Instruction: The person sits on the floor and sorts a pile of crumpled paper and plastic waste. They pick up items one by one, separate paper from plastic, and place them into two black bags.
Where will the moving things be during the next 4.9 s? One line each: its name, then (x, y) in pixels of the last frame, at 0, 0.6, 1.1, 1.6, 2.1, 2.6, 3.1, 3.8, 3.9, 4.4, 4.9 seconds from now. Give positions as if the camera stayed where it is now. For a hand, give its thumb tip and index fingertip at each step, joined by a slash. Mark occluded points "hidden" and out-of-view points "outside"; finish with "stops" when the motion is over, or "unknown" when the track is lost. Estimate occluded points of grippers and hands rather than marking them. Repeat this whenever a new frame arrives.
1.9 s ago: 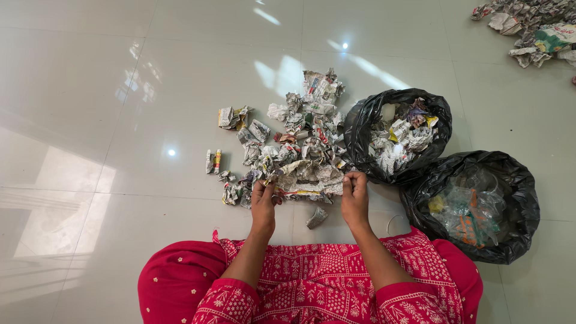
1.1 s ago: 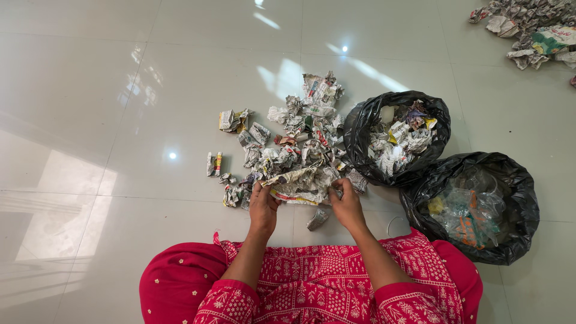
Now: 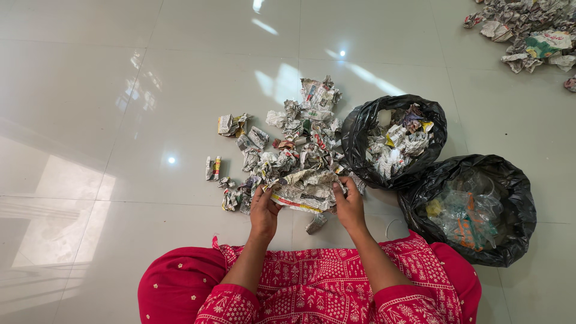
left hand: (269, 189)/(272, 183) (268, 190)/(273, 184) (270, 192)/(275, 190) (271, 193)/(270, 191) (295, 200)/(282, 181) (297, 200)/(288, 189) (279, 189)/(283, 191) (265, 189)/(271, 185) (265, 189)/(271, 185) (265, 188)/(270, 182) (277, 189)/(280, 186)
right hand: (334, 183)/(334, 181) (347, 180)/(346, 180) (348, 179)/(347, 179) (342, 181)/(345, 177) (329, 185)/(329, 184) (325, 187)/(327, 186) (335, 182)/(336, 182) (338, 181)/(340, 180) (338, 181)/(340, 180) (335, 187)/(339, 181) (333, 182)/(335, 183)

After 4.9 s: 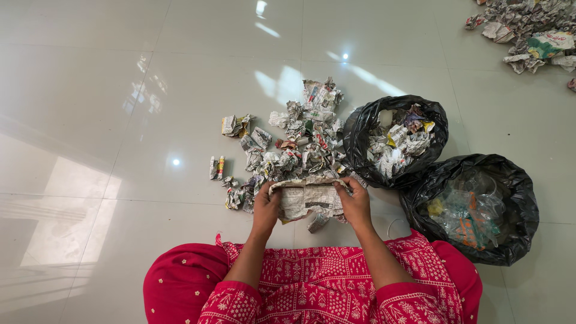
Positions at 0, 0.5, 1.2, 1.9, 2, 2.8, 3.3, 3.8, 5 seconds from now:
newspaper sheet with red and yellow stripe: (309, 199) (307, 198) (308, 194) (308, 192) (308, 192) (311, 187) (309, 189) (306, 192) (314, 196)
left hand: (280, 190)/(283, 187) (269, 184)/(273, 182) (267, 185)/(269, 179) (258, 189)/(263, 186) (256, 182)/(262, 187) (275, 189)/(275, 181) (270, 186)/(265, 179) (262, 185)/(262, 180) (299, 197)/(288, 181)
right hand: (336, 183)/(337, 184) (336, 180)/(340, 180) (351, 176)/(348, 174) (352, 182)/(347, 185) (352, 182)/(345, 185) (347, 179)/(351, 176) (347, 177)/(352, 175) (344, 178)/(348, 173) (332, 188)/(334, 182)

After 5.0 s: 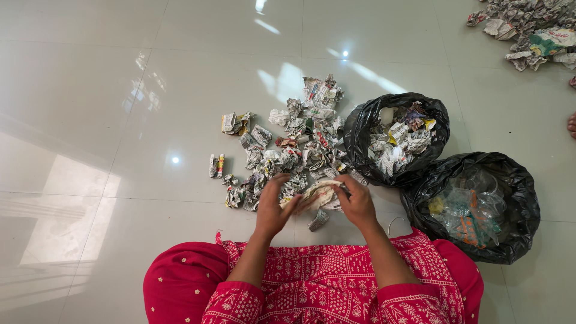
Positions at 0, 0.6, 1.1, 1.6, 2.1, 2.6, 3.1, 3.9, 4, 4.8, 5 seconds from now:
newspaper sheet with red and yellow stripe: (315, 194) (308, 197) (308, 197) (311, 201) (309, 212) (308, 203) (308, 196) (303, 191) (303, 190) (301, 183) (302, 182)
left hand: (299, 196)/(288, 179) (296, 198)/(294, 193) (295, 195)/(291, 192) (299, 198)/(298, 193) (287, 197)/(293, 190) (294, 199)/(290, 190) (299, 201)/(299, 188) (297, 196)/(295, 185) (298, 197)/(295, 186) (288, 196)/(291, 181) (289, 205)/(295, 180)
right hand: (333, 186)/(335, 181) (324, 192)/(335, 172) (309, 202)/(314, 196) (313, 200)/(314, 194) (326, 199)/(322, 195) (318, 198)/(322, 178) (315, 200)/(318, 184) (311, 204)/(314, 188) (311, 204)/(314, 187) (319, 204)/(317, 183) (320, 205)/(319, 182)

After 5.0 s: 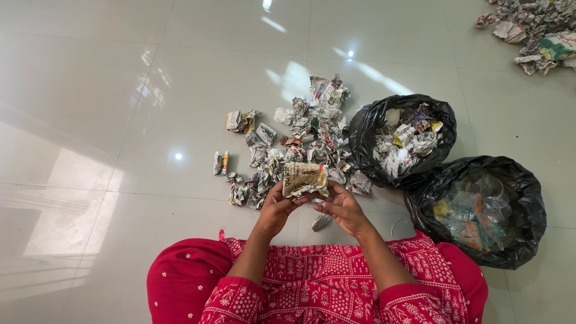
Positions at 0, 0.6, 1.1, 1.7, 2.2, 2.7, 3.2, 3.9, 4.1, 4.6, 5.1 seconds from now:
newspaper sheet with red and yellow stripe: (305, 181) (307, 186) (312, 193) (312, 195) (313, 200) (312, 196) (321, 195) (320, 194) (322, 194) (334, 192) hidden
left hand: (292, 203)/(298, 179) (302, 198)/(300, 192) (309, 203)/(306, 189) (304, 199)/(304, 183) (298, 204)/(304, 196) (307, 204)/(304, 187) (313, 209)/(311, 194) (304, 211)/(312, 193) (301, 215)/(311, 189) (295, 201)/(297, 185) (296, 204)/(299, 188)
right hand: (323, 204)/(322, 181) (322, 195)/(321, 191) (318, 198)/(319, 185) (321, 197)/(321, 181) (326, 201)/(321, 196) (319, 198)/(320, 191) (329, 195)/(330, 187) (309, 203)/(318, 180) (310, 202)/(318, 181) (328, 187)/(325, 183) (351, 178)/(344, 196)

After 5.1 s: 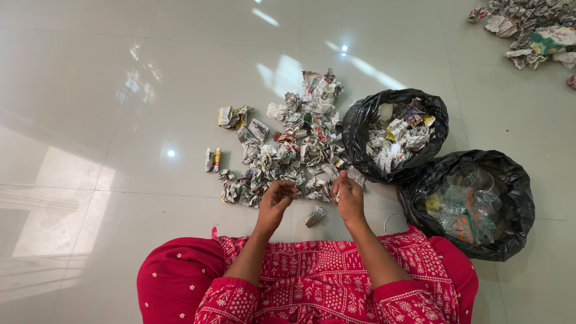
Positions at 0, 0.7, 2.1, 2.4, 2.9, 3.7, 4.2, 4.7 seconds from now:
small folded grey newspaper wad: (315, 216) (315, 216) (315, 216) (313, 193) hidden hidden hidden hidden
left hand: (289, 201)/(292, 185) (291, 200)/(294, 189) (313, 239)/(318, 229) (306, 232)/(308, 210) (331, 253)/(331, 244) (311, 248)/(312, 235) (283, 202)/(282, 199) (292, 204)/(291, 204)
right hand: (344, 174)/(337, 192) (359, 167)/(348, 188) (320, 199)/(322, 200) (314, 215)/(308, 205) (282, 207)/(274, 190) (297, 196)/(300, 191) (289, 153)/(290, 142) (267, 133)/(261, 116)

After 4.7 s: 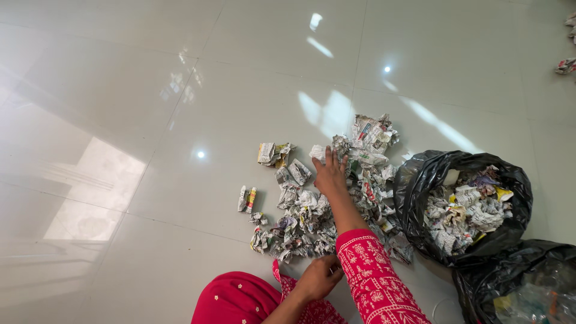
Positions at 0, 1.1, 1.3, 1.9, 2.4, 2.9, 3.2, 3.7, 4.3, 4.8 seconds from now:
crumpled white paper: (318, 154) (365, 251) (342, 256) (329, 254) (319, 240) (314, 229) (310, 229) (306, 229) (327, 238) (334, 247)
pile of crumpled newspaper scraps: (317, 206) (317, 206) (317, 206) (317, 206) (334, 210) (326, 212) (324, 215) (326, 240) (333, 237) (333, 241)
large crumpled newspaper with red print: (373, 134) (373, 134) (373, 134) (373, 134) (373, 134) (373, 134) (373, 134) (373, 134) (380, 130) (368, 158)
left hand: (342, 272)/(339, 269) (343, 266)/(352, 261) (337, 268)/(338, 262) (341, 269)/(339, 259) (324, 254)/(320, 242) (317, 236)/(309, 227) (315, 235)/(307, 230) (312, 234)/(301, 228) (331, 245)/(324, 232) (337, 254)/(331, 241)
right hand: (318, 178)/(315, 159) (374, 268)/(375, 257) (356, 266)/(354, 260) (350, 269)/(351, 255) (369, 242)/(385, 223) (353, 194)/(368, 180) (362, 177)/(379, 163) (345, 242)/(355, 216) (361, 142)/(379, 124) (353, 172)/(365, 148)

